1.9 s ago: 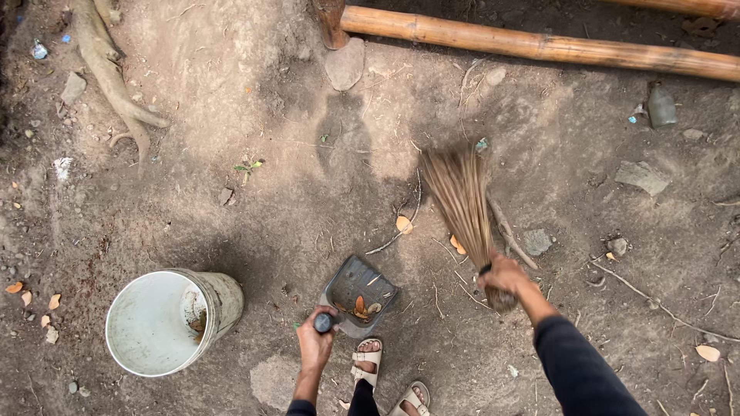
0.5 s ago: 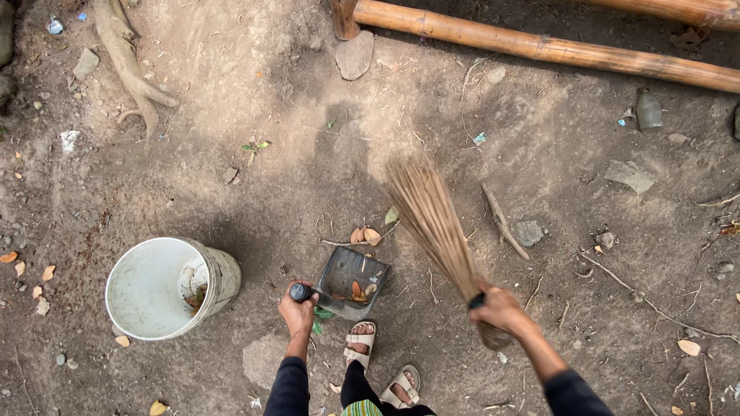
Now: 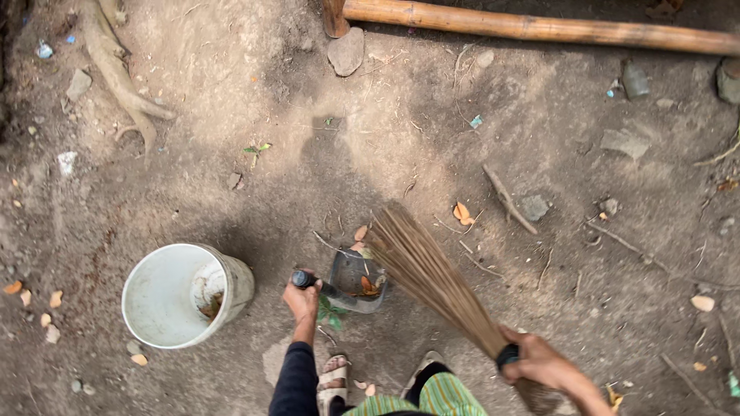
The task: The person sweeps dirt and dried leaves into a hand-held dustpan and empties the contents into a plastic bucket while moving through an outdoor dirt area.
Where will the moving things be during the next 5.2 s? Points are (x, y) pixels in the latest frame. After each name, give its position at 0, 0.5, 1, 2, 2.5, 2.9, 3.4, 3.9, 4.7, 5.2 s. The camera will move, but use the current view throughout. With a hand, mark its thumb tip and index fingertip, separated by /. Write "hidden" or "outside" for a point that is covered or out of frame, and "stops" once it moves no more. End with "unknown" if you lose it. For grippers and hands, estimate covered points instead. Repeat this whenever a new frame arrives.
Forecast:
stick broom: (445, 291) (425, 293) (381, 263) (393, 283) (419, 307) (382, 332) (367, 312) (364, 329) (277, 319) (294, 319)
dark long-handled dustpan: (355, 281) (332, 288) (318, 285) (332, 272) (332, 271) (318, 269) (316, 269) (307, 271) (39, 328) (104, 326)
left hand: (319, 282)/(311, 274) (314, 281)/(305, 271) (312, 284)/(304, 271) (325, 292)/(320, 279) (324, 295)/(325, 285) (322, 298)/(323, 282) (326, 297)/(326, 282) (303, 292)/(296, 281) (54, 329)/outside (179, 297)/(198, 254)
right hand: (508, 376)/(496, 324) (460, 374)/(474, 327) (389, 327)/(402, 309) (409, 377)/(432, 327) (419, 405)/(451, 369) outside/(411, 396) (367, 390)/(387, 355) outside/(416, 388) outside/(374, 350) (383, 401)/(372, 332)

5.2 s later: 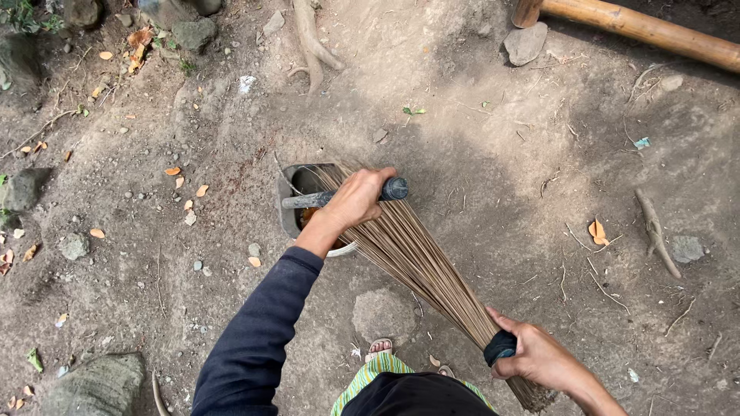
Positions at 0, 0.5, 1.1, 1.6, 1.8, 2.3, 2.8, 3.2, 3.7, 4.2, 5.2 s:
stick broom: (425, 272) (422, 261) (413, 251) (412, 252) (414, 250) (406, 245) (429, 248) (455, 266) (530, 296) (554, 388) (592, 404)
dark long-handled dustpan: (308, 201) (294, 197) (270, 172) (265, 163) (259, 164) (262, 134) (292, 140) (291, 156) (296, 129) (474, 194) (506, 310)
left hand: (365, 204)/(394, 178) (381, 205)/(405, 176) (378, 198)/(397, 174) (370, 183)/(391, 153) (374, 190)/(392, 162) (377, 181)/(397, 156) (383, 197)/(401, 168) (372, 180)/(389, 170) (365, 185)/(382, 162) (433, 249)/(453, 236) (498, 324)/(500, 308)
right hand: (499, 373)/(494, 313) (499, 361)/(482, 297) (500, 324)/(462, 280) (479, 311)/(450, 280) (481, 304)/(450, 274) (451, 276)/(427, 252) (498, 284)/(462, 255) (590, 355)/(543, 298) outside/(619, 393) outside outside

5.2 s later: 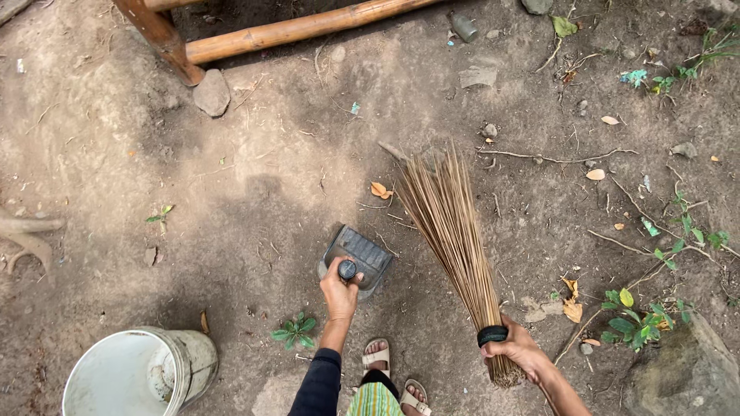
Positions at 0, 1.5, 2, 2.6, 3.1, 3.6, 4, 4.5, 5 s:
stick broom: (460, 257) (413, 266) (478, 221) (450, 262) (415, 279) (519, 271) (577, 259) (577, 192) (581, 174)
dark long-handled dustpan: (356, 260) (347, 233) (369, 239) (359, 236) (358, 226) (433, 220) (497, 203) (511, 177) (516, 156)
curled orange dried leaf: (380, 191) (360, 232) (367, 242) (358, 236) (402, 232) (451, 227) (525, 210) (546, 178) (551, 146)
left hand: (361, 274)/(351, 263) (365, 265)/(358, 250) (366, 270)/(365, 257) (364, 272)/(367, 257) (368, 259)/(368, 245) (412, 241)/(408, 227) (470, 229)/(465, 215) (495, 202)/(491, 188) (510, 184)/(505, 170)
right hand: (482, 348)/(488, 321) (434, 328)/(446, 294) (486, 282)/(508, 266) (477, 338)/(490, 310) (446, 360)/(450, 338) (542, 365)/(553, 341) (609, 350)/(620, 326) (633, 272)/(625, 242) (630, 223)/(623, 209)

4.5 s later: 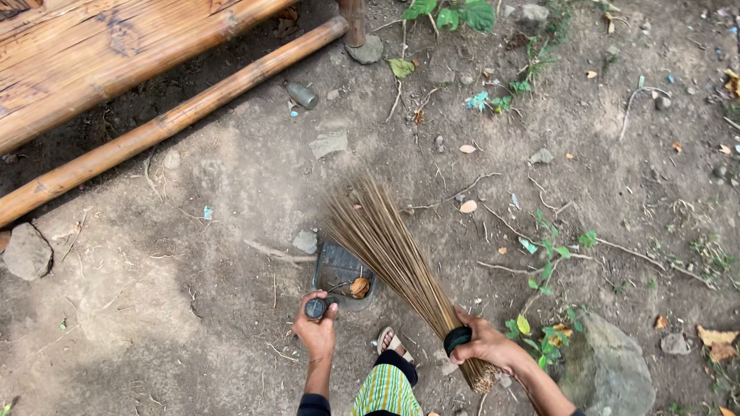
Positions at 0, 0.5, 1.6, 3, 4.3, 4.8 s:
stick broom: (405, 275) (422, 231) (471, 129) (460, 171) (425, 119) (346, 113)
dark long-handled dustpan: (343, 275) (350, 243) (401, 191) (400, 188) (366, 140) (327, 139)
curled orange dried leaf: (360, 287) (362, 254) (413, 200) hidden (379, 144) (340, 143)
left hand: (335, 307)/(324, 297) (351, 275)/(341, 264) (413, 216)/(404, 205) (409, 195)/(402, 185) (368, 160)/(358, 152) (325, 156)/(313, 148)
right hand: (458, 358)/(458, 310) (467, 278)/(466, 254) (503, 156)/(497, 144) (516, 189)/(498, 176) (504, 137)/(482, 125) (386, 133)/(382, 124)

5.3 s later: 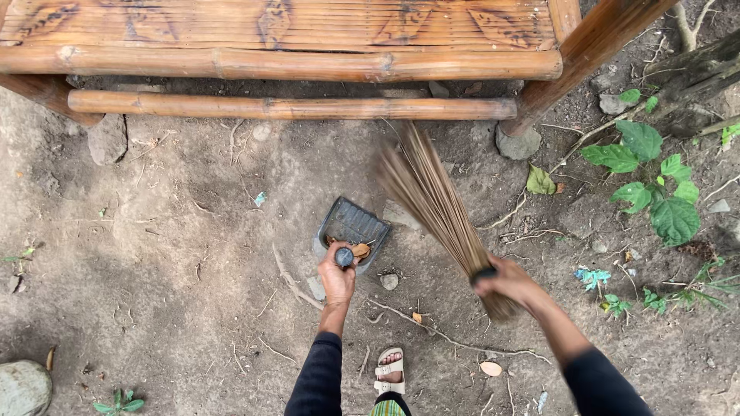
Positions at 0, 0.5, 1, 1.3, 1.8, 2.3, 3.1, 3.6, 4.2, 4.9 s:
stick broom: (442, 220) (453, 256) (412, 260) (464, 254) (461, 242) (450, 239) (434, 241) (439, 253) (424, 255) (420, 278)
small glass bottle: (406, 141) (406, 141) (406, 141) (406, 141) (385, 153) (396, 158) (371, 173) (356, 182) (330, 197) (330, 197)
left hand: (353, 258)/(352, 247) (354, 259)/(350, 249) (357, 266)/(355, 255) (342, 262)/(340, 258) (355, 269)/(355, 258) (363, 268)/(361, 257) (349, 270)/(344, 257) (349, 275)/(344, 260) stops
right hand: (478, 293)/(486, 253) (511, 334)/(509, 283) (462, 341)/(466, 296) (512, 346)/(515, 296) (532, 326)/(525, 275) (495, 315)/(489, 273) (469, 317)/(476, 273) (487, 324)/(487, 279) (471, 331)/(470, 284) (469, 355)/(469, 308)

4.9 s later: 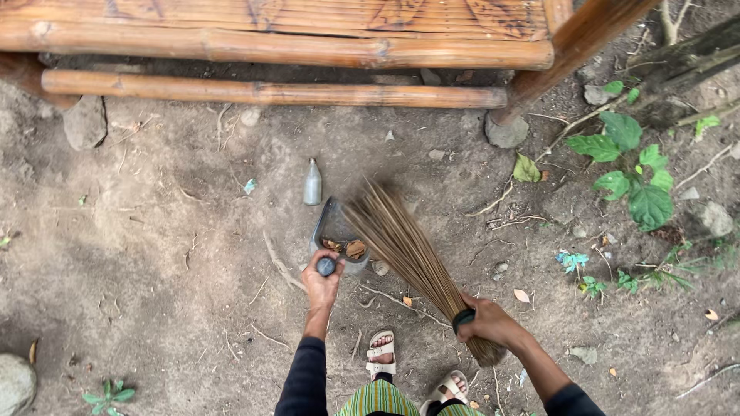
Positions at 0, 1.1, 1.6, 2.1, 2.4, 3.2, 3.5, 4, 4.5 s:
stick broom: (414, 266) (592, 238) (624, 208) (598, 293) (551, 292) (566, 322) (531, 371) (531, 370) (566, 368)
dark long-handled dustpan: (340, 235) (473, 275) (469, 277) (467, 280) (480, 283) (460, 323) (448, 322) (451, 326) (449, 320)
broad yellow-green leaf: (526, 169) (526, 169) (526, 169) (508, 249) (495, 244) (447, 318) (444, 320) (441, 317) (439, 313)
curled orange dried leaf: (355, 248) (479, 291) (473, 294) (473, 297) hidden hidden hidden hidden hidden
left hand: (344, 262)/(337, 255) (477, 309)/(473, 300) (486, 319)/(483, 309) (484, 318)/(481, 307) (497, 314)/(492, 306) (459, 353)/(459, 345) (461, 358)/(467, 349) (476, 349)/(481, 341) (473, 342)/(477, 331)
right hand: (464, 339)/(463, 294) (632, 303)/(623, 274) (671, 278)/(660, 247) (679, 366)/(659, 320) (591, 364)/(585, 322) (570, 395)/(579, 366) outside outside/(550, 408) outside

